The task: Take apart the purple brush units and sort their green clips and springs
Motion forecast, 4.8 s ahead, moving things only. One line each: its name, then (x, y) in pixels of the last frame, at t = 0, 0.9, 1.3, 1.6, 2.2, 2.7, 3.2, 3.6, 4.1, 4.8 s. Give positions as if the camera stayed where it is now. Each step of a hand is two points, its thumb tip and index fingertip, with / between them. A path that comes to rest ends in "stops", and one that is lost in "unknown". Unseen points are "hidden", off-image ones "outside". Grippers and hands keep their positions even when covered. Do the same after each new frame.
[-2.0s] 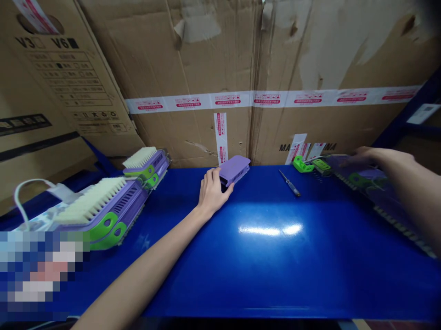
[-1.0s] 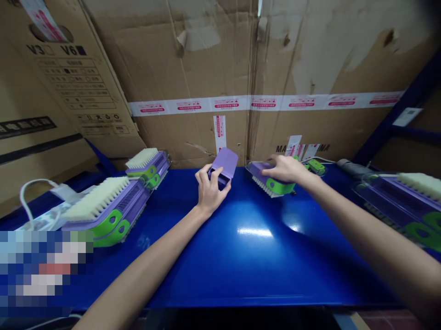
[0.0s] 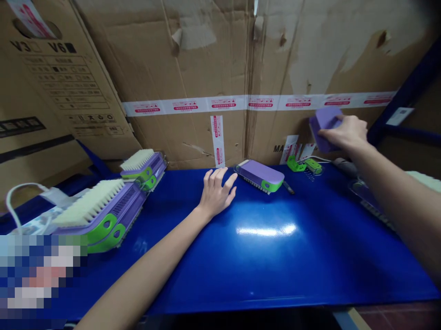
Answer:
purple plastic shell: (326, 129) (336, 155) (341, 167) stops
purple brush unit: (260, 176) (260, 176) (248, 178) (241, 177) (236, 179) (237, 180) (234, 182) (232, 180) (228, 179) (228, 179)
small screwdriver: (288, 187) (288, 187) (288, 187) (288, 187) (288, 187) (288, 187) hidden hidden hidden (280, 177)
clear plastic cap: (240, 168) (240, 168) (241, 165) (259, 171) (255, 178) (256, 179) (255, 180) (255, 179) (258, 181) (259, 183)
green end clip with holes: (271, 186) (271, 186) (252, 192) (232, 188) hidden hidden hidden hidden hidden hidden
left hand: (232, 189)/(237, 175) (233, 186)/(232, 172) (245, 200)/(243, 179) (243, 196)/(232, 179) (235, 187)/(222, 171) (237, 191)/(229, 167) (235, 190)/(227, 168) (235, 189)/(225, 167) (229, 187)/(222, 168) (233, 188)/(222, 171)

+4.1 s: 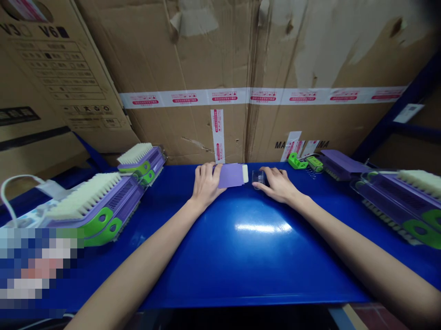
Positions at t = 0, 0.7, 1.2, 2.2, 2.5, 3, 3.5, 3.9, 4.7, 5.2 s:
small screwdriver: hidden (281, 174) (281, 166) (264, 177) (264, 180) (265, 181) (281, 178) hidden hidden hidden
cream roller in green holder: (245, 173) (246, 174) (247, 174) (247, 174) (247, 175) (247, 174) (247, 168) (250, 164) (261, 169) (258, 175)
left hand: (228, 183)/(221, 163) (232, 184)/(222, 166) (233, 183)/(224, 167) (248, 173)/(246, 167) (248, 174)/(246, 167) (249, 173)/(245, 165) (249, 170)/(245, 166) (255, 167)/(249, 162) (233, 172)/(227, 166) (231, 178)/(227, 165)
right hand: (253, 183)/(259, 171) (280, 179)/(283, 176) (279, 165)/(270, 162) (265, 182)/(259, 178) (262, 185)/(257, 180) (265, 185)/(259, 178) (283, 182)/(284, 182) (274, 170)/(275, 164) (261, 173)/(262, 169) (256, 179)/(263, 180)

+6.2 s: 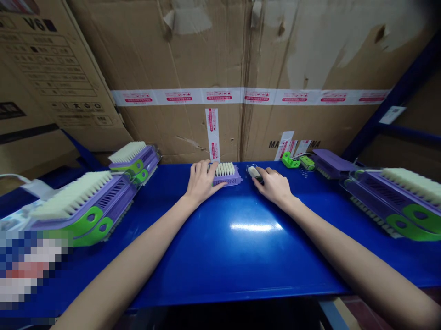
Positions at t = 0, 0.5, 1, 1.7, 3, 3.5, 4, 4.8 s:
purple brush unit: (222, 174) (222, 174) (222, 175) (222, 175) (228, 177) (235, 183) stops
clear plastic cap: (252, 173) (260, 165) (283, 169) (313, 173) (316, 175) stops
cream roller in green holder: (255, 172) (262, 165) (315, 163) (316, 173) (319, 176) stops
left hand: (226, 182)/(217, 163) (225, 180)/(216, 164) (225, 179)/(215, 164) (225, 179)/(216, 164) (227, 184)/(223, 168) (235, 192)/(232, 174) (231, 194)/(225, 165) (234, 198)/(229, 171)
right hand: (254, 178)/(257, 168) (267, 169)/(265, 167) (320, 165)/(323, 165) (316, 175)/(322, 173) (243, 190)/(245, 163) (242, 196)/(244, 165) (243, 195)/(243, 166) (245, 193)/(242, 164)

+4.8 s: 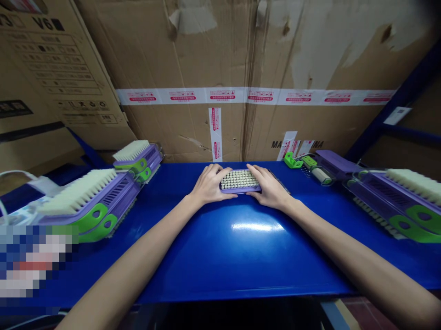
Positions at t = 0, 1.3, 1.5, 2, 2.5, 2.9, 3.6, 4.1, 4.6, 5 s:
purple brush unit: (238, 182) (248, 170) (257, 165) (247, 174) stops
green end clip with holes: hidden (211, 180) (207, 172) stops
flat green clip: hidden hidden (199, 131) (248, 160) (260, 176) (258, 176) (299, 156) (320, 166) (321, 169) (323, 172)
metal coil spring: hidden (220, 168) (197, 149) (220, 165) (230, 176) (238, 179) (225, 178) stops
left hand: (237, 197)/(232, 171) (217, 171)/(215, 171) (198, 159)/(197, 160) (217, 169)/(216, 165) (226, 177)/(226, 172) (233, 183)/(232, 178) (230, 180)/(226, 174) stops
right hand: (248, 192)/(245, 164) (254, 181)/(264, 155) (259, 176)/(272, 151) (251, 182)/(261, 158) (257, 172)/(255, 161) (253, 173)/(254, 161) (289, 157)/(292, 155) (313, 167)/(320, 165) (311, 163)/(315, 163) (259, 177)/(256, 163)

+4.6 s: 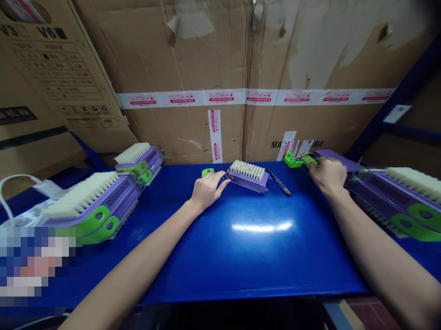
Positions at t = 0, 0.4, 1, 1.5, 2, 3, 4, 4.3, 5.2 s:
metal coil spring: (225, 178) (226, 176) (231, 178) (226, 180) (239, 184) (302, 156) (301, 157) hidden hidden
left hand: (229, 180)/(225, 174) (229, 180)/(226, 174) (230, 182)/(230, 175) (229, 181)/(226, 177) (242, 191)/(244, 181) (238, 188)/(240, 179) (235, 185)/(237, 176) (223, 179)/(216, 165) (226, 183)/(217, 159)
right hand: (311, 163)/(315, 163) (259, 177)/(256, 163) (250, 182)/(245, 176) (256, 175)/(256, 159) (240, 179)/(242, 165) (304, 158)/(306, 153) (305, 158)/(306, 160) (295, 159)/(295, 156) (256, 181)/(253, 169)

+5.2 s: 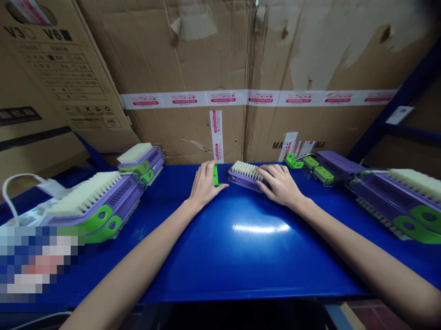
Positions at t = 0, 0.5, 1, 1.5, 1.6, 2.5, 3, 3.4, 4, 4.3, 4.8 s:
purple brush unit: (248, 176) (248, 176) (248, 176) (248, 176) (248, 176) (249, 176) (246, 177) (244, 179) (242, 179) (241, 178) (237, 175)
green end clip with holes: (216, 175) (239, 185) (279, 157) (297, 168) (299, 168) (304, 172) stops
left hand: (228, 184)/(219, 159) (242, 191)/(240, 169) (244, 190)/(234, 166) (239, 187)/(233, 167) (238, 186)/(233, 167) (236, 186)/(230, 170) (236, 187)/(225, 167) (233, 191)/(226, 167) (232, 190)/(226, 169) (230, 185)/(222, 169) (219, 182)/(217, 184)
right hand: (258, 182)/(254, 169) (235, 194)/(232, 177) (276, 165)/(276, 158) (300, 178)/(301, 177) (301, 177)/(303, 176) (255, 183)/(258, 166) (260, 185)/(255, 164) (256, 187)/(252, 165) (254, 188)/(251, 166) (253, 187)/(252, 165) (238, 185)/(241, 161)

